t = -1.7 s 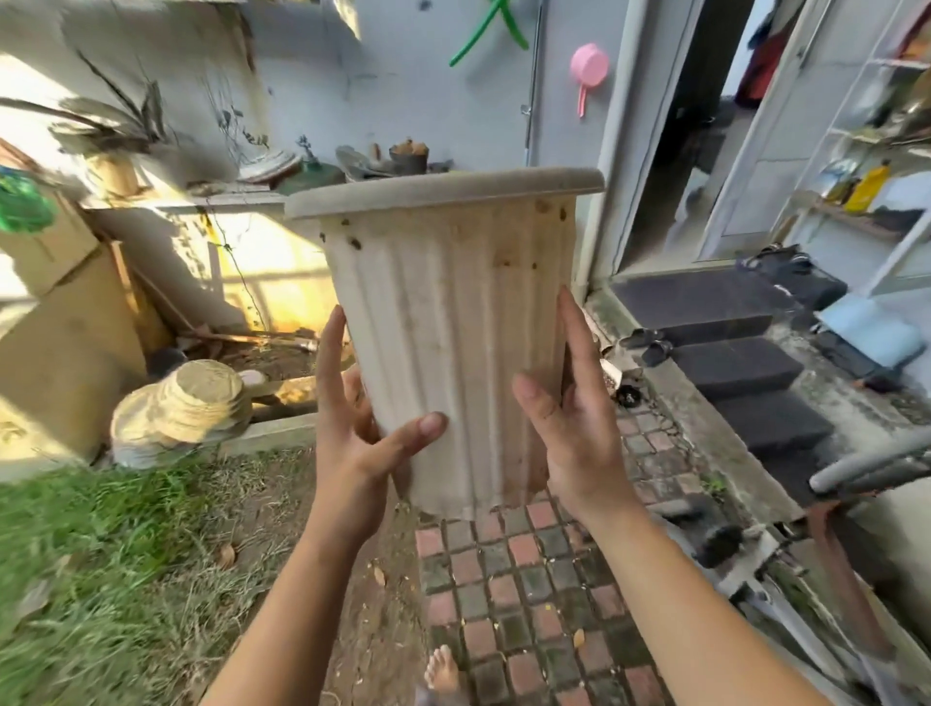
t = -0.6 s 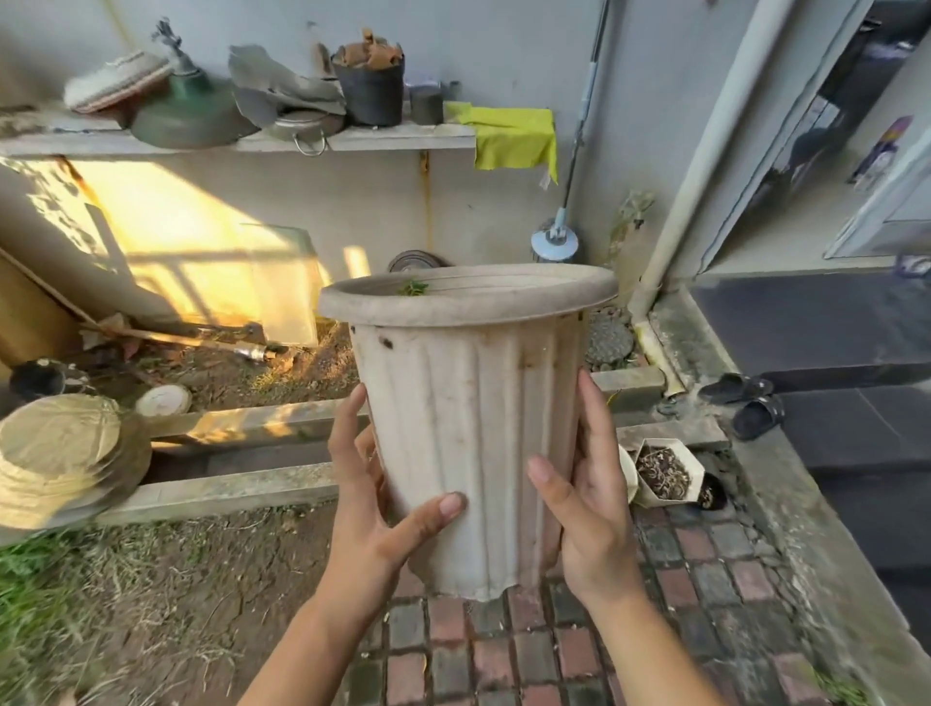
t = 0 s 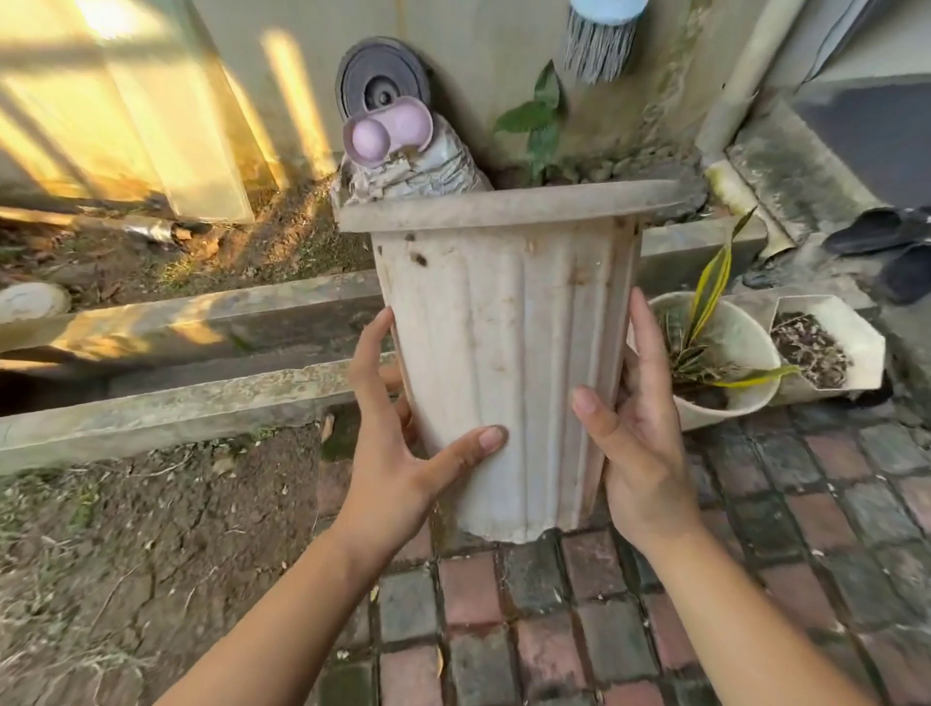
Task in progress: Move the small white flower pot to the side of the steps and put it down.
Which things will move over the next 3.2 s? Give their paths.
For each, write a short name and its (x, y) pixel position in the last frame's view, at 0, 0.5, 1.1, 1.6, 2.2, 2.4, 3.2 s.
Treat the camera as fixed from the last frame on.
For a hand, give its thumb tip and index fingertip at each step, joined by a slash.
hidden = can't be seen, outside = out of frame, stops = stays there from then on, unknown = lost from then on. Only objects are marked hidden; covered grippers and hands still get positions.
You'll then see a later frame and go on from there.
white ribbed flower pot with small plant: (512, 357) (514, 388) (521, 385) (528, 379) (530, 384) (538, 388) (543, 385)
left hand: (506, 438)/(398, 305) (507, 427)/(452, 355) (512, 435)/(465, 377) (510, 427)/(475, 373) (484, 363)/(470, 322) (500, 378)/(473, 329) (498, 369)/(487, 343)
right hand: (571, 389)/(628, 289) (537, 415)/(586, 359) (536, 424)/(575, 387) (561, 422)/(582, 393) (567, 383)/(605, 335) (586, 381)/(615, 328) (598, 373)/(611, 333)

